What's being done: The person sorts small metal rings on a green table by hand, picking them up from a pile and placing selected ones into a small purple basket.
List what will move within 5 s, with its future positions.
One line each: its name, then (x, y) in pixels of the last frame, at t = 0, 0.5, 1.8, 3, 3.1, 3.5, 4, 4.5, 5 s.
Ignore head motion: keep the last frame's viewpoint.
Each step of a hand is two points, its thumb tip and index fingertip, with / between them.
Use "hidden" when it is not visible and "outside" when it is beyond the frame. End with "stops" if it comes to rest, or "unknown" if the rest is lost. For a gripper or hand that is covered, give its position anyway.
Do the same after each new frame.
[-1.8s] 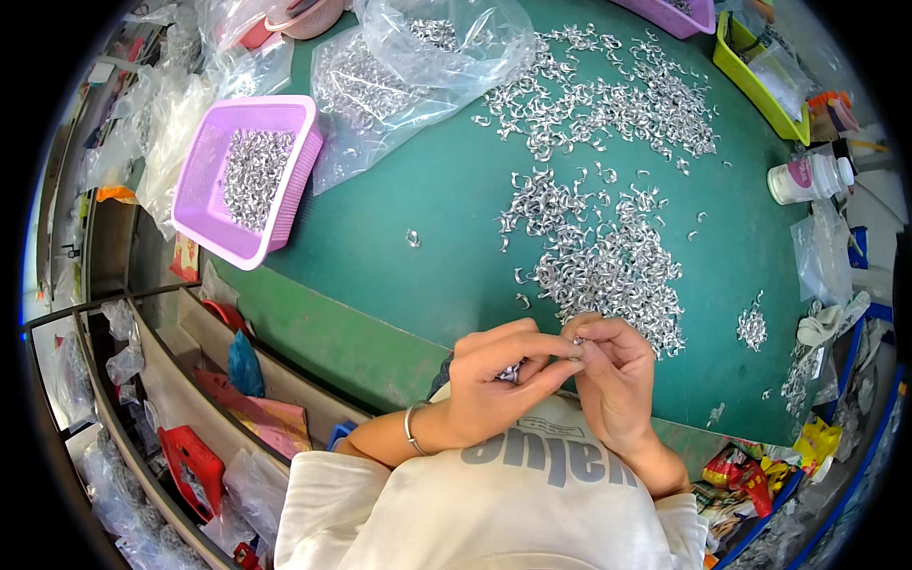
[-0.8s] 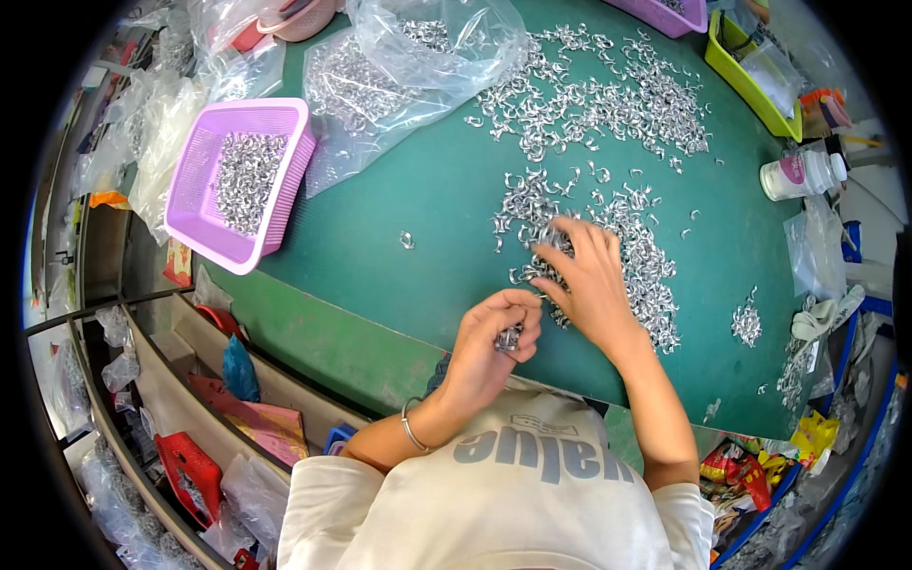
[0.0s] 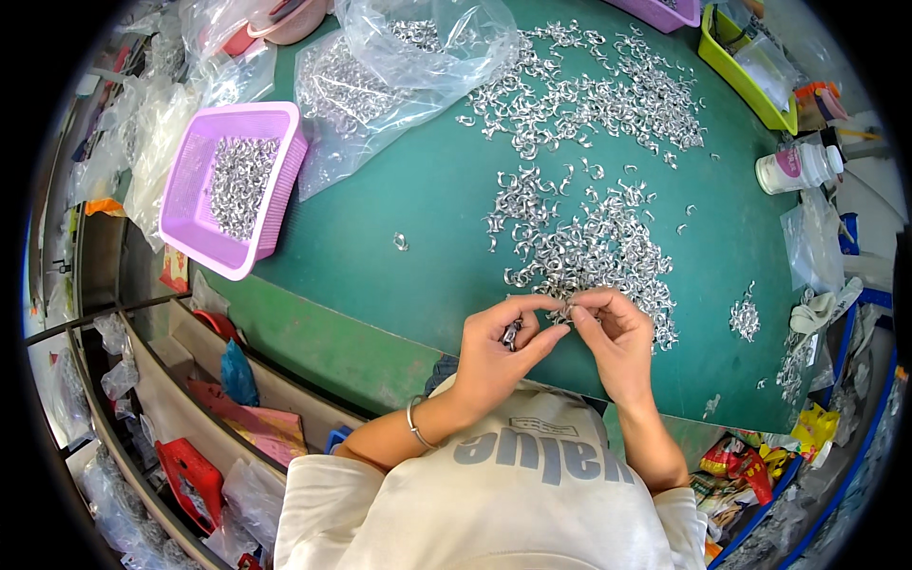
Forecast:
handful of small metal rings: (512, 333) hidden (510, 337) (515, 354) (520, 335) (527, 352) (516, 348) (503, 324) (500, 336)
small metal ring: (564, 309) (560, 334) (570, 328) (574, 343) (560, 341) hidden hidden hidden hidden
left hand: (556, 331)/(557, 306) (547, 324)/(555, 332) (558, 334)/(560, 330) (562, 351)/(561, 343) (554, 334)/(547, 338) (544, 328)/(548, 333) (541, 305)/(559, 309) (548, 317)/(550, 293) (549, 334)/(547, 327)
right hand: (573, 313)/(572, 304) (567, 336)/(570, 328) (571, 337)/(586, 317) (580, 342)/(577, 329) (584, 317)/(577, 306) (571, 196)/(571, 190) (557, 195)/(559, 182) (564, 306)/(552, 293) (570, 328)/(558, 314)

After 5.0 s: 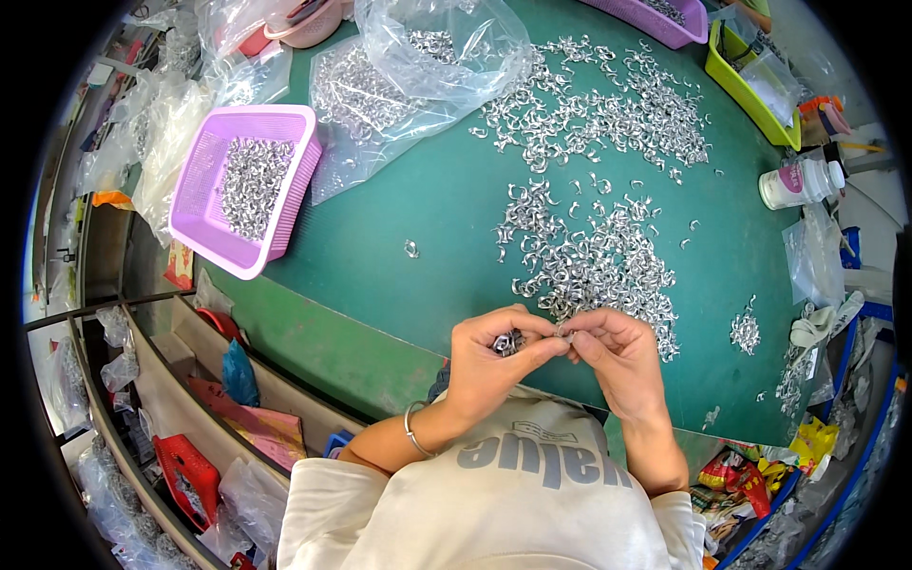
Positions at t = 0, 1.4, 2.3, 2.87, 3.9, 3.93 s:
handful of small metal rings: (507, 343) hidden (517, 326) (509, 332) (514, 357) (515, 354)
small metal ring: hidden hidden (553, 311) (563, 327) stops
left hand: (556, 343)/(553, 336) (533, 295)/(554, 301) (559, 320)/(562, 289) (555, 330)/(553, 322) (549, 322)/(551, 337) (546, 317)/(549, 336)
right hand: (576, 338)/(565, 323) (584, 238)/(586, 229) (563, 309)/(553, 302) (565, 336)/(563, 312) (569, 332)/(567, 321) (571, 325)/(568, 314)

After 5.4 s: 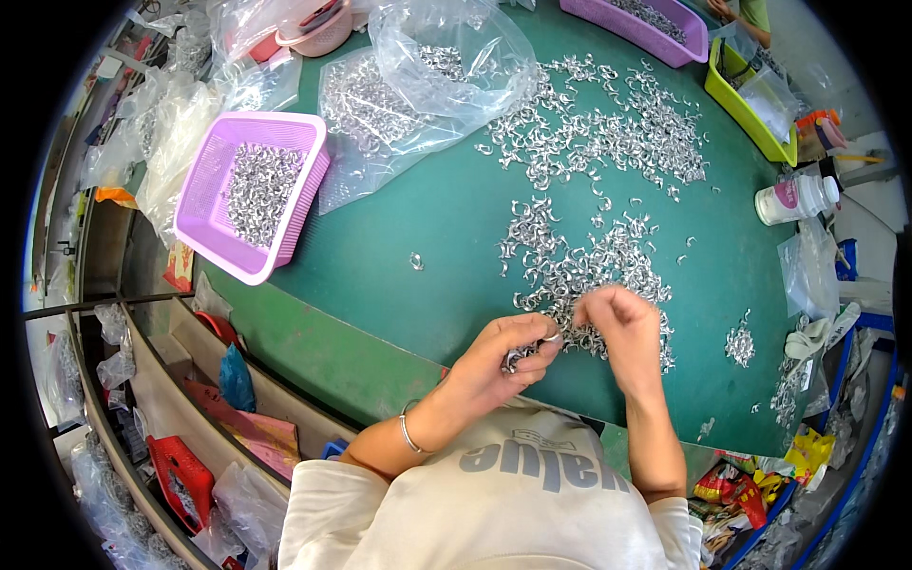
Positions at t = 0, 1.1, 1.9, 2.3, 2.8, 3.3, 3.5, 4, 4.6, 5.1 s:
handful of small metal rings: (517, 356) (515, 333) (515, 367) (516, 370) (503, 344) (414, 287) (456, 313) (505, 318) (508, 337) (510, 351)
small metal ring: hidden (560, 316) (567, 349) (568, 351) (551, 327) hidden hidden hidden hidden hidden
small metal ring: hidden hidden hidden hidden hidden hidden hidden hidden (562, 330) (569, 349)
left hand: (542, 324)/(544, 340) (546, 322)/(556, 323) (558, 362)/(560, 349) (561, 369)/(563, 352) (534, 331)/(534, 324) (434, 267)/(430, 259) (486, 295)/(487, 287) (540, 315)/(541, 298) (552, 335)/(553, 321) (553, 353)/(558, 337)
right hand: (581, 306)/(575, 301) (567, 320)/(563, 302) (570, 348)/(560, 334) (570, 353)/(562, 337) (569, 316)/(561, 307) (558, 231)/(553, 223) (564, 242)/(566, 235) (592, 278)/(596, 273) (566, 342)/(571, 326) (564, 365)/(576, 343)

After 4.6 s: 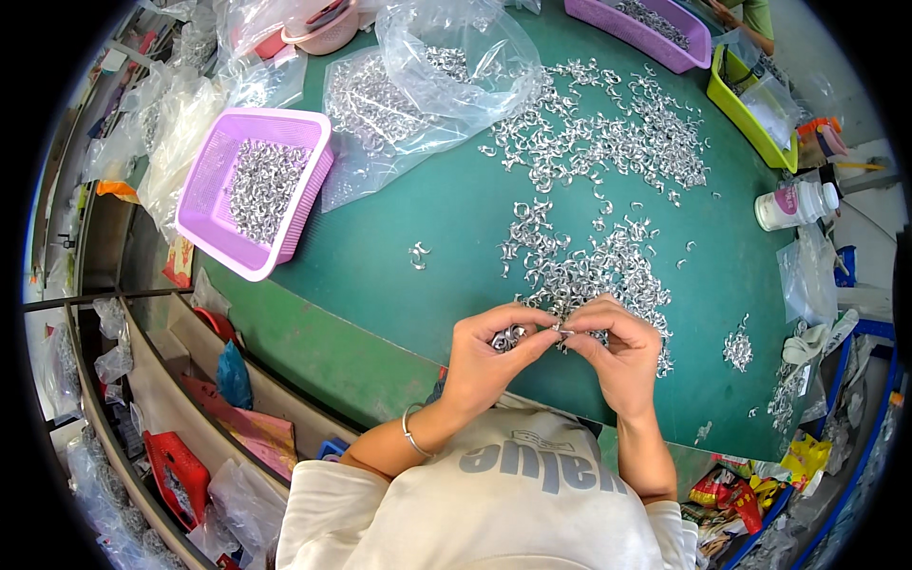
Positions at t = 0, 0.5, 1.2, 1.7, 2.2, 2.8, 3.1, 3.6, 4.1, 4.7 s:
handful of small metal rings: (507, 338) (509, 351) (508, 357) (402, 272) (497, 320) (512, 341) (513, 348) (515, 371) (516, 376) (508, 384)
small metal ring: (561, 331) (568, 350) (558, 351) (424, 254) hidden hidden hidden hidden hidden hidden
small metal ring: hidden hidden hidden hidden (556, 308) (571, 334) (572, 338) (571, 346) (568, 344) (557, 353)
left hand: (551, 336)/(552, 322) (552, 353)/(557, 338) (545, 353)/(548, 342) (417, 261)/(411, 256) (537, 318)/(538, 296) (555, 340)/(556, 327) (555, 348)/(557, 337) (558, 364)/(562, 349) (553, 364)/(560, 351) (551, 369)/(554, 356)
right hand: (565, 343)/(570, 327) (562, 365)/(575, 344) (559, 364)/(570, 346) (571, 253)/(577, 237) (571, 308)/(556, 293) (579, 324)/(569, 324) (578, 328)/(567, 330) (576, 335)/(559, 336) (573, 334)/(556, 339) (560, 341)/(544, 349)

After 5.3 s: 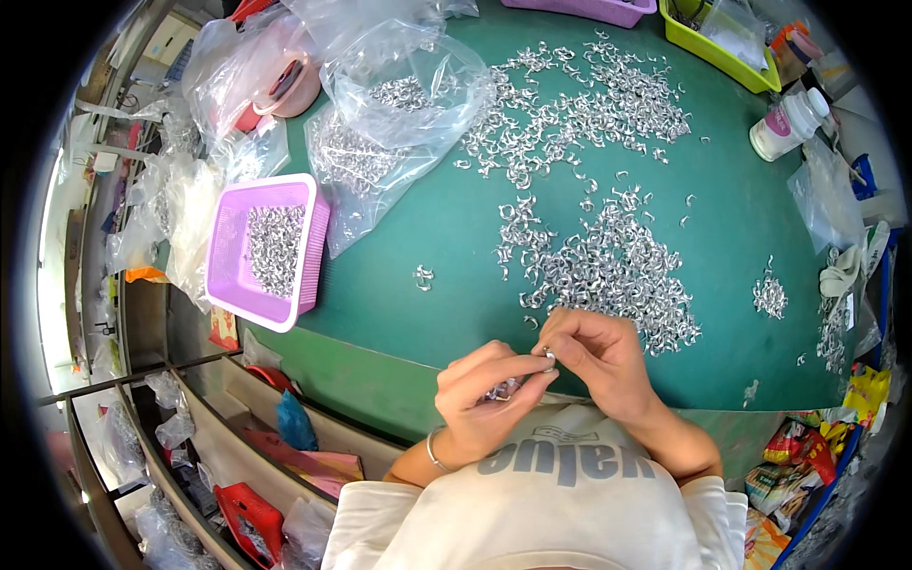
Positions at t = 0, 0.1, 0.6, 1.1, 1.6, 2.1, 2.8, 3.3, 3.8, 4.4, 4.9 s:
handful of small metal rings: (502, 389) (500, 390) (512, 367) (518, 345) (517, 333) (515, 351) (514, 372) (515, 375) (421, 298) (447, 297) (517, 325)
small metal ring: (549, 355) (552, 357) (533, 342) hidden hidden hidden hidden hidden hidden hidden hidden
small metal ring: hidden hidden hidden hidden (567, 317) (568, 334) (572, 355) (576, 355) (439, 272) hidden hidden
left hand: (547, 370)/(542, 356) (546, 369)/(541, 357) (520, 337)/(527, 343) (527, 310)/(536, 309) (557, 324)/(557, 308) (561, 344)/(557, 330) (556, 363)/(556, 350) (566, 367)/(562, 348) (440, 281)/(436, 281) (462, 274)/(464, 271) (528, 294)/(546, 283)
right hand: (551, 341)/(542, 352) (552, 344)/(544, 352) (572, 307)/(572, 302) (566, 241)/(569, 237) (571, 326)/(571, 306) (577, 342)/(571, 322) (577, 361)/(572, 340) (579, 362)/(577, 342) (565, 233)/(559, 212) (545, 272)/(538, 258) (597, 272)/(589, 264)

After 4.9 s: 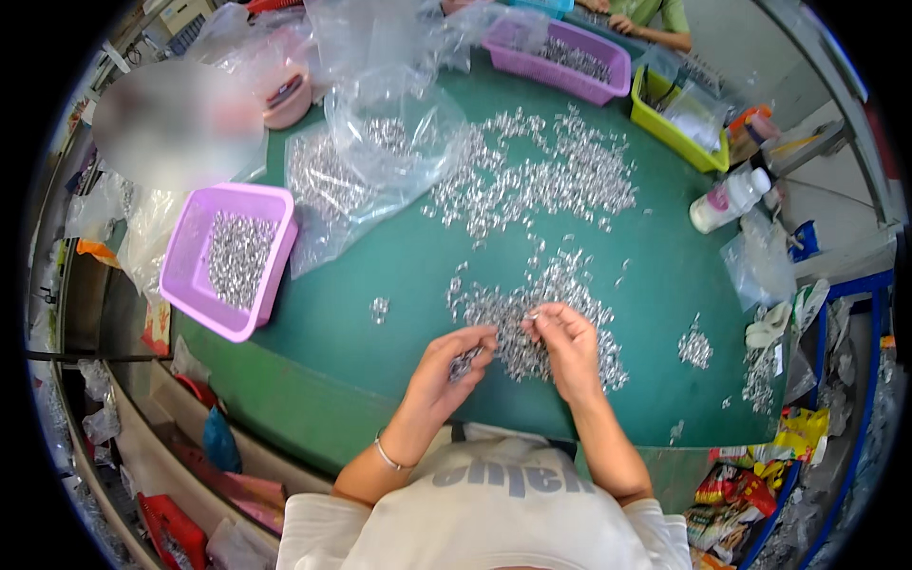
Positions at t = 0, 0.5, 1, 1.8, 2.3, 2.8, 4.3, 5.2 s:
handful of small metal rings: (463, 362) (478, 364) (475, 367) (473, 375) (472, 378) (396, 342) (459, 382) (464, 371)
small metal ring: (533, 316) (525, 352) (520, 356) (519, 364) (520, 369) (427, 319) hidden hidden
left hand: (475, 335)/(492, 327) (515, 359)/(516, 346) (511, 362)/(513, 350) (510, 374)/(507, 359) (507, 377)/(504, 367) (424, 329)/(420, 322) (506, 381)/(496, 372) (470, 334)/(488, 353)
right hand: (539, 320)/(532, 313) (529, 360)/(526, 347) (523, 365)/(525, 349) (521, 370)/(523, 355) (519, 375)/(522, 361) (519, 329)/(518, 313) (519, 372)/(505, 361) (500, 254)/(498, 244)

